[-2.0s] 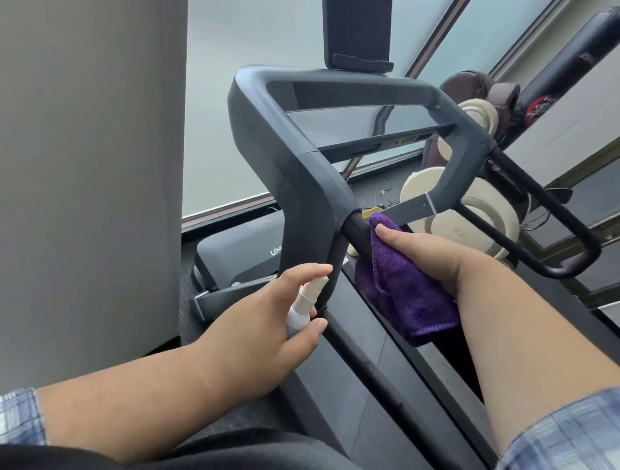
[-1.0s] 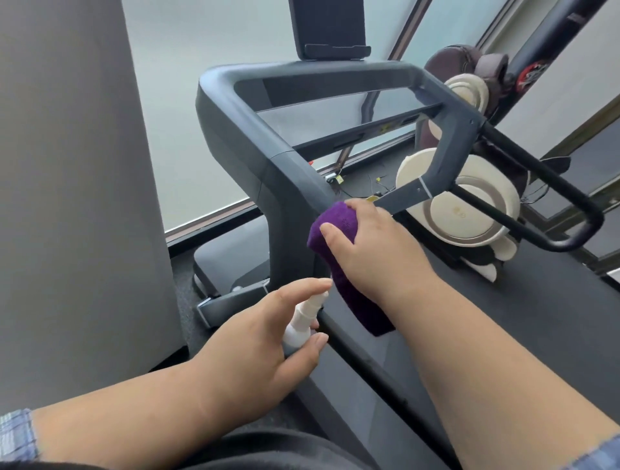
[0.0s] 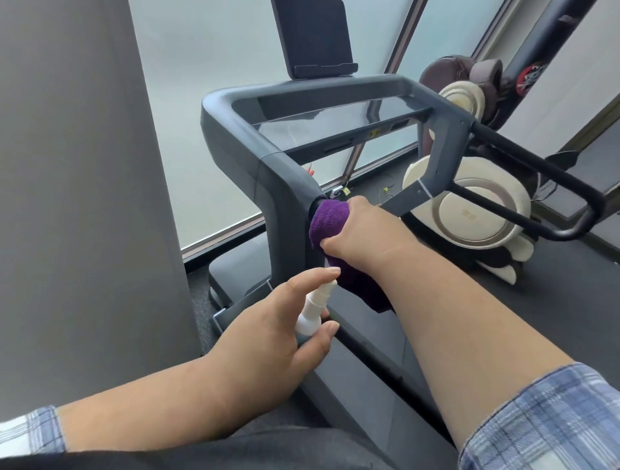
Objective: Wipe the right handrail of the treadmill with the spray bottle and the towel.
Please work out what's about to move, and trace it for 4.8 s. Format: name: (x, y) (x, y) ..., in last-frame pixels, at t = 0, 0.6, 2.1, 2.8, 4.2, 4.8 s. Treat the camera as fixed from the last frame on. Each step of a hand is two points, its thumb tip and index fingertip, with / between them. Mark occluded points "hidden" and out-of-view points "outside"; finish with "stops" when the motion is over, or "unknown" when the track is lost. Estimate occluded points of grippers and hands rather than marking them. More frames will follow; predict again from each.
small white spray bottle: (310, 320) (482, 449) outside outside (320, 394) (261, 390)
purple towel: (347, 247) (433, 323) outside outside (377, 263) (327, 217)
left hand: (335, 334)/(341, 277) (506, 461)/(522, 392) outside outside (345, 413)/(346, 344) (290, 409)/(290, 338)
right hand: (326, 240)/(348, 214) (413, 315)/(428, 282) outside outside/(564, 451) (341, 263)/(373, 236) (299, 228)/(326, 190)

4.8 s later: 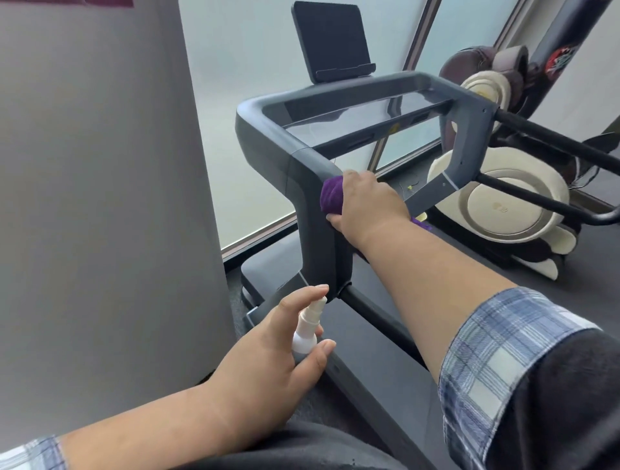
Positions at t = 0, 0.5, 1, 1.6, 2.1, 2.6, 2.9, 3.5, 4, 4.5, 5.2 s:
small white spray bottle: (304, 339) (398, 388) outside outside outside outside outside (431, 387) (397, 344) (385, 345) (404, 348)
purple towel: (354, 204) (405, 256) (518, 332) outside outside outside outside (489, 379) (474, 384) (407, 331) (522, 414)
left hand: (330, 356)/(328, 296) (426, 406)/(423, 340) outside outside outside outside outside (444, 395)/(468, 357) (409, 357)/(429, 316) (395, 366)/(413, 321) (418, 366)/(438, 324)
right hand: (328, 214)/(351, 179) (385, 249)/(409, 224) (484, 327)/(516, 294) outside (549, 468)/(607, 446) outside/(591, 444) outside (463, 393)/(505, 351) (447, 381)/(492, 360) (378, 324)/(398, 315) (504, 400)/(517, 390)

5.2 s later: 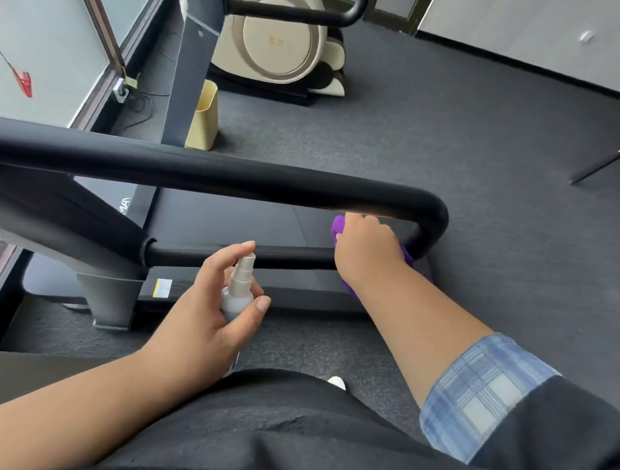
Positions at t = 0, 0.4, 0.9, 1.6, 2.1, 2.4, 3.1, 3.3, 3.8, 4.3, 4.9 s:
small white spray bottle: (237, 298) (258, 298) (254, 303) (148, 346) (85, 349) (43, 360) (75, 334) (124, 306) (255, 282) (258, 300) (206, 320)
purple towel: (363, 247) (300, 250) (325, 257) (193, 252) (224, 256) (187, 260) (186, 254) (212, 252) (344, 257) (376, 244) (347, 258)
left hand: (264, 300)/(255, 246) (280, 311)/(274, 251) (279, 305)/(269, 246) (185, 337)/(157, 283) (124, 335)/(85, 280) (85, 344)/(38, 290) (113, 323)/(76, 269) (161, 299)/(134, 246) (278, 285)/(266, 232) (282, 305)/(274, 251) (237, 319)/(217, 267)
right hand: (349, 246)/(353, 230) (275, 234)/(284, 225) (304, 275)/(315, 238) (156, 272)/(160, 234) (190, 289)/(184, 230) (151, 289)/(152, 234) (139, 282)/(149, 248) (166, 275)/(165, 238) (333, 280)/(325, 246) (402, 256)/(368, 253) (316, 277)/(329, 238)

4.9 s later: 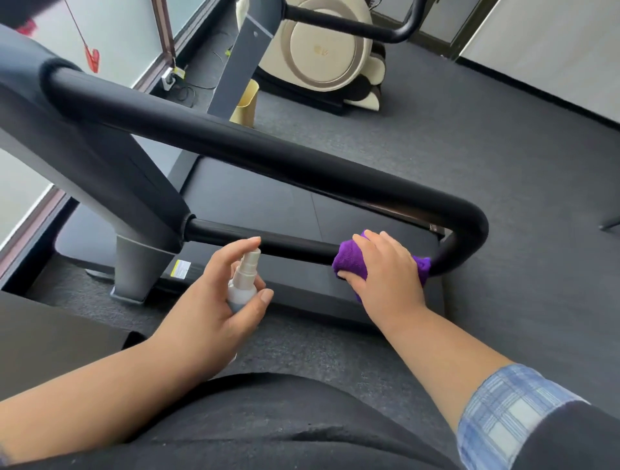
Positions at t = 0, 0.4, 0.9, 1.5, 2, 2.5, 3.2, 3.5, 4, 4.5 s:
small white spray bottle: (241, 293) (250, 298) (190, 305) (157, 307) (137, 315) (249, 300) (394, 345) (408, 376) (428, 384) (381, 361)
purple towel: (373, 262) (325, 254) (320, 252) (249, 239) (220, 230) (318, 253) (520, 254) (464, 259) (440, 295) (404, 301)
left hand: (268, 297)/(259, 244) (272, 306)/(268, 250) (217, 305)/(208, 252) (189, 308)/(177, 252) (172, 318)/(159, 264) (274, 307)/(273, 250) (407, 343)/(420, 299) (418, 372)/(425, 326) (447, 385)/(432, 329) (399, 362)/(393, 312)
right hand: (340, 275)/(357, 239) (306, 278)/(308, 235) (283, 265)/(300, 227) (225, 257)/(229, 224) (174, 242)/(188, 213) (300, 271)/(300, 233) (498, 257)/(553, 208) (448, 265)/(476, 222) (428, 273)/(457, 255) (411, 276)/(404, 266)

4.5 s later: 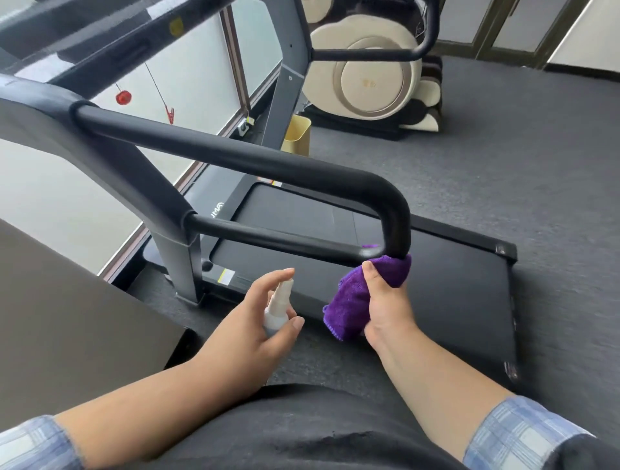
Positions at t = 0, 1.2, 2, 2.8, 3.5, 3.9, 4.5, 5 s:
small white spray bottle: (276, 318) (121, 245) (181, 242) (114, 247) (198, 253) (201, 247) (195, 233) (244, 243)
purple towel: (363, 291) (237, 227) (300, 242) (219, 228) (309, 249) (314, 254) (242, 275) (272, 289)
left hand: (299, 324)/(295, 275) (143, 253)/(144, 211) (197, 253)/(206, 213) (136, 257)/(135, 218) (217, 266)/(222, 224) (219, 247)/(213, 213) (198, 236)/(203, 212) (250, 245)/(256, 217)
right hand: (360, 261)/(374, 259) (198, 223)/(226, 206) (274, 257)/(286, 227) (197, 237)/(194, 202) (303, 270)/(291, 226) (308, 262)/(313, 222) (236, 301)/(235, 246) (264, 312)/(266, 253)

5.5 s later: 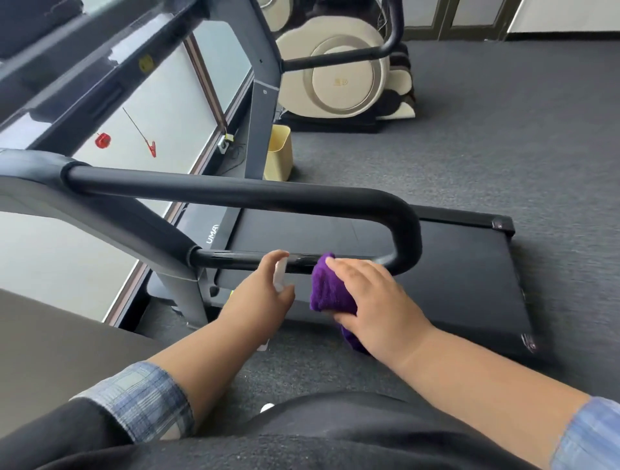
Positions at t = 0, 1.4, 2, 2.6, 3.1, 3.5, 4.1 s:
small white spray bottle: (279, 282) (148, 312) (123, 303) (130, 298) (149, 297) (202, 315) (244, 355)
purple towel: (335, 294) (222, 261) (220, 257) (238, 259) (222, 256) (297, 263) (340, 255)
left hand: (288, 284)/(285, 253) (166, 311)/(159, 280) (143, 303)/(133, 270) (151, 300)/(140, 265) (174, 300)/(160, 263) (226, 317)/(214, 280) (270, 351)/(251, 315)
right hand: (329, 315)/(328, 257) (183, 274)/(197, 245) (191, 275)/(203, 254) (214, 273)/(220, 260) (199, 270)/(198, 251) (280, 279)/(276, 262) (352, 263)/(343, 260)

